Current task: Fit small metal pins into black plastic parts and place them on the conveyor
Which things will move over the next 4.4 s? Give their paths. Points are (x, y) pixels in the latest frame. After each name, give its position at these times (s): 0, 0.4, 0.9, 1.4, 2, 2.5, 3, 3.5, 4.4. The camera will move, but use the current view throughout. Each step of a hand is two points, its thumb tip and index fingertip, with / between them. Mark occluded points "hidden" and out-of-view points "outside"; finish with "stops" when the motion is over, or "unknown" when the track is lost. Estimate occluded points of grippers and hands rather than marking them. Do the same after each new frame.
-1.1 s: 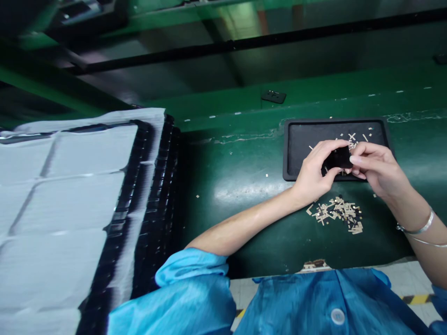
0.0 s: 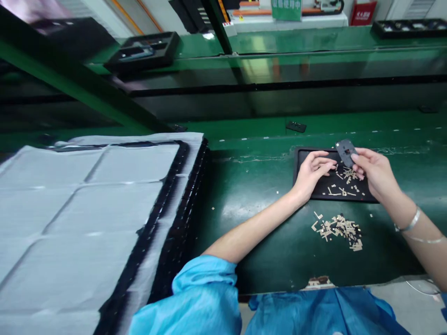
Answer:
black plastic part: (347, 154) (386, 119) stops
left hand: (336, 165)/(330, 156) (332, 161)/(332, 159) (323, 163)/(323, 157) (330, 172)/(332, 174) (341, 178)/(336, 177) (340, 173)/(334, 179) (340, 175)/(338, 179) (336, 177)/(337, 182) (335, 174)/(336, 178)
right hand: (346, 153)/(348, 150) (352, 136)/(354, 134) (353, 194)/(349, 193) (325, 210)/(328, 218) (344, 170)/(345, 173) (339, 176)/(338, 175) (339, 173)/(342, 175) (343, 174)/(341, 177) (342, 176)/(340, 175)

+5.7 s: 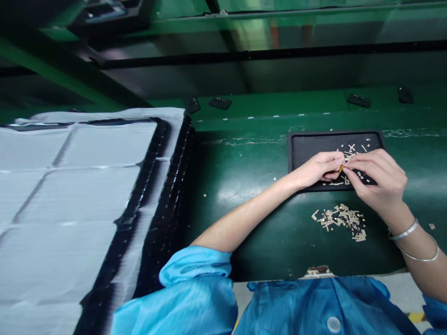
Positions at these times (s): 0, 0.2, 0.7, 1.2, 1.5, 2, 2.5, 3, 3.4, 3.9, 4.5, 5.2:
black plastic part: (220, 102) (220, 102) (234, 104) (224, 92) (312, 122) (345, 167) (343, 160) (343, 162) stops
small metal pin strip: (342, 167) (344, 164) (344, 169) (340, 171) (338, 175) (352, 167) (350, 160) (350, 161) (351, 161) (351, 160) stops
left hand: (349, 161)/(338, 168) (350, 157)/(341, 167) (243, 107)/(227, 94) (233, 86)/(229, 90) (312, 114)/(314, 126) (348, 167)/(339, 154) (346, 164)/(328, 156) (349, 167)/(332, 166) (353, 167)/(332, 167) (355, 167)/(332, 167) (354, 168)/(333, 167) (352, 167)/(337, 158)
right hand: (346, 171)/(343, 171) (347, 170)/(345, 172) (346, 170)/(346, 173) (342, 173)/(342, 175) (338, 176)/(341, 180) (351, 166)/(355, 168) (350, 160)/(353, 162) (351, 159)/(356, 162) (352, 159)/(356, 161) (350, 159)/(354, 160) (350, 158)/(354, 160) (353, 157)/(356, 158)

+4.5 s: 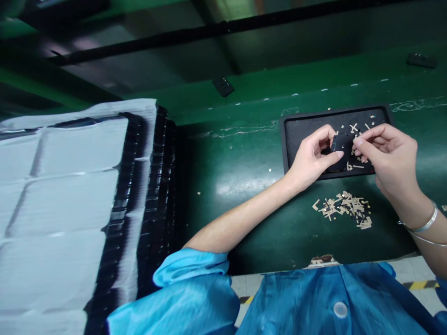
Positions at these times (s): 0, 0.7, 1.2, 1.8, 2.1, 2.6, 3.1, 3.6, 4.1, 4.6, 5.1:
black plastic part: (342, 151) (341, 150) (340, 150) (340, 148) (339, 149) (338, 150) (338, 151) (338, 152) (339, 152) (340, 151) (349, 156)
small metal pin strip: (353, 141) (356, 139) (355, 140) (357, 140) (357, 141) (355, 142) (355, 142) (356, 141) (357, 140) (359, 135) (365, 143)
left hand: (357, 151)/(333, 152) (355, 151)/(337, 142) (357, 149)/(337, 147) (358, 148)/(332, 146) (356, 149)/(338, 146) (355, 150)/(339, 148) (356, 150)/(340, 148) (358, 151)/(340, 148) (355, 150)/(339, 146) (355, 148)/(338, 143) (359, 154)/(349, 143)
right hand: (353, 140)/(357, 142) (356, 139)/(360, 140) (355, 140)/(359, 141) (359, 139)/(361, 140) (358, 142)/(360, 143) (356, 142)/(358, 143) (354, 144)/(359, 143) (355, 142)/(359, 141) (357, 141)/(360, 140) (359, 133)/(361, 135) (358, 144)/(367, 145)

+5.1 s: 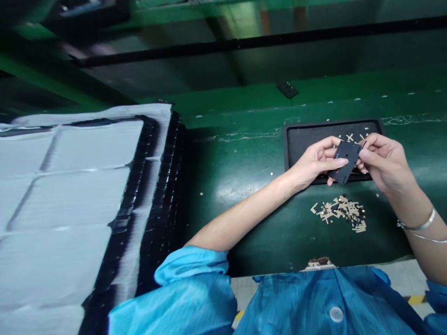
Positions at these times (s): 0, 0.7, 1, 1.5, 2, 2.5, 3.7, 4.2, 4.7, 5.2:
black plastic part: (344, 161) (337, 153) (339, 156) (344, 151) (353, 120) (435, 72) stops
small metal pin strip: hidden hidden hidden hidden hidden hidden (337, 194) (359, 153) (355, 158) (344, 158)
left hand: (353, 161)/(346, 151) (349, 163)/(348, 140) (345, 164)/(353, 145) (356, 168)/(347, 143) (349, 152)/(345, 126) (337, 138)/(344, 125) (336, 135)/(340, 137) (354, 150)/(343, 161) (359, 164)/(349, 169) (350, 156)/(340, 166)
right hand: (353, 152)/(362, 153) (349, 159)/(357, 160) (353, 156)/(358, 163) (341, 162)/(351, 164) (354, 131)/(358, 134) (366, 105)/(369, 104) (333, 194)/(339, 199) (360, 153)/(364, 154) (356, 153)/(354, 157) (347, 163)/(344, 167)

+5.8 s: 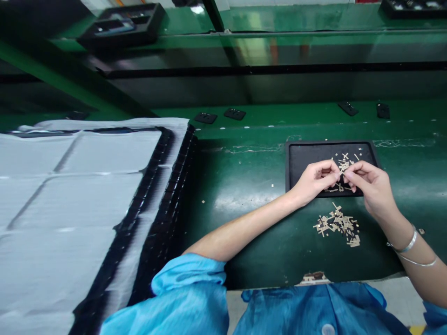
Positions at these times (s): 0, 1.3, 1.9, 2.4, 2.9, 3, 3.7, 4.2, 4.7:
black plastic part: (235, 114) (235, 114) (235, 114) (235, 114) (235, 114) (235, 114) (277, 113) (296, 114) (339, 172)
left hand: (345, 176)/(338, 180) (341, 171)/(338, 176) (338, 176)/(338, 182) (338, 167)/(331, 173) (342, 174)/(331, 181) (341, 173)/(331, 180) (286, 110)/(272, 110) (291, 96)/(305, 115) (344, 172)/(333, 167)
right hand: (343, 172)/(345, 177) (358, 165)/(355, 168) (343, 177)/(340, 177) (354, 167)/(348, 169) (343, 180)/(340, 180) (342, 180)/(339, 182) (349, 174)/(350, 178) (342, 176)/(346, 178) (341, 178)/(346, 179)

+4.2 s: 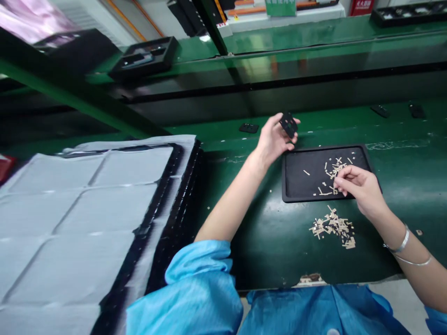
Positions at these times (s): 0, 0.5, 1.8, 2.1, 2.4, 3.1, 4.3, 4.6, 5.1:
black plastic part: (288, 125) (325, 175) (323, 180) (322, 181) (322, 181) (322, 180) (319, 181) (321, 181) (324, 181)
small metal pin strip: (335, 180) (336, 181) (339, 176) (339, 176) (339, 175) (340, 169) (340, 174) (342, 170) hidden
left hand: (283, 109)/(298, 124) (334, 175)/(326, 171) (337, 183)/(328, 178) (337, 183)/(328, 176) (339, 183)/(328, 177) (336, 179)/(326, 173) (338, 183)/(328, 175) (337, 182)/(327, 174) (341, 185)/(333, 170)
right hand: (333, 180)/(338, 182) (332, 181)/(338, 183) (338, 177)/(341, 176) (338, 177)/(341, 176) (338, 176)/(342, 176) (339, 170)/(341, 171) (337, 176)/(343, 177) (339, 171)/(343, 175) (340, 177)/(345, 177)

